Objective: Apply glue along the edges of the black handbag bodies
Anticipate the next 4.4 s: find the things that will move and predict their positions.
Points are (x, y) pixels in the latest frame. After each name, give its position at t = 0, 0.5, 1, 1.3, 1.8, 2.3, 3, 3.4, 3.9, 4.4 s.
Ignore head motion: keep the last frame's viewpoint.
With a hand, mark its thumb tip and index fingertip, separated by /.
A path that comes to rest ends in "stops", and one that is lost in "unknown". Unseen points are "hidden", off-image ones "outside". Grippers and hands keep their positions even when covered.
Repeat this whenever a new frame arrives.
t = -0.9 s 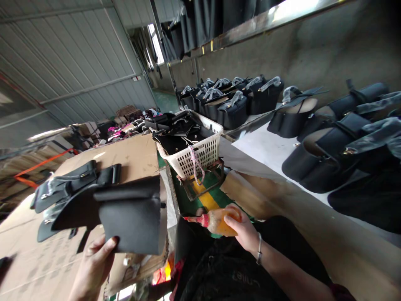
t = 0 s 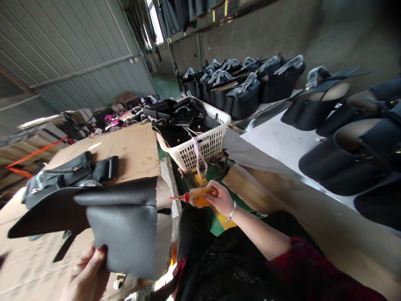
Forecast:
black handbag body: (122, 227) (123, 228) (124, 229) (124, 230) (126, 226) (125, 230) (127, 227) (129, 228) (132, 231) (132, 232)
glue squeeze bottle with red nozzle: (200, 197) (202, 196) (203, 209) (202, 213) (203, 205) (203, 209) (205, 211) (206, 212) (209, 211) (210, 233)
right hand: (201, 194)/(209, 196) (204, 192)/(211, 193) (204, 203)/(210, 204) stops

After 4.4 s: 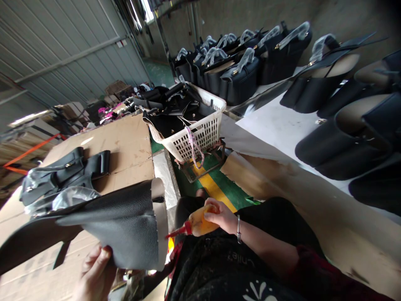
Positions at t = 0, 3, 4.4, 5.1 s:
black handbag body: (122, 226) hidden (118, 249) (118, 251)
glue squeeze bottle with red nozzle: (202, 222) (198, 211) (201, 207) (204, 229)
right hand: (203, 216)/(208, 213) (199, 206)/(207, 205) (204, 204)/(210, 203) (206, 225)/(213, 223)

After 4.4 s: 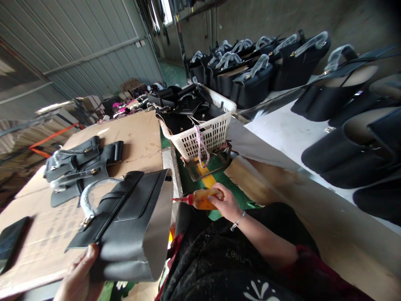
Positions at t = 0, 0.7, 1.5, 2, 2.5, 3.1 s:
black handbag body: (128, 224) (130, 223) (133, 224) (132, 217) (137, 196) (139, 196)
glue squeeze bottle with red nozzle: (204, 199) (205, 219) (207, 238) (219, 219) (212, 202) (207, 212)
left hand: (102, 242)/(96, 247) (107, 248)/(105, 245) (108, 247)/(108, 248) (96, 219)/(100, 216) (112, 213)/(117, 206) (112, 210)/(117, 203)
right hand: (207, 196)/(213, 196) (207, 215)/(214, 214) (210, 231)/(217, 230) (222, 214)/(223, 210) (215, 198)/(221, 198) (210, 207)/(215, 206)

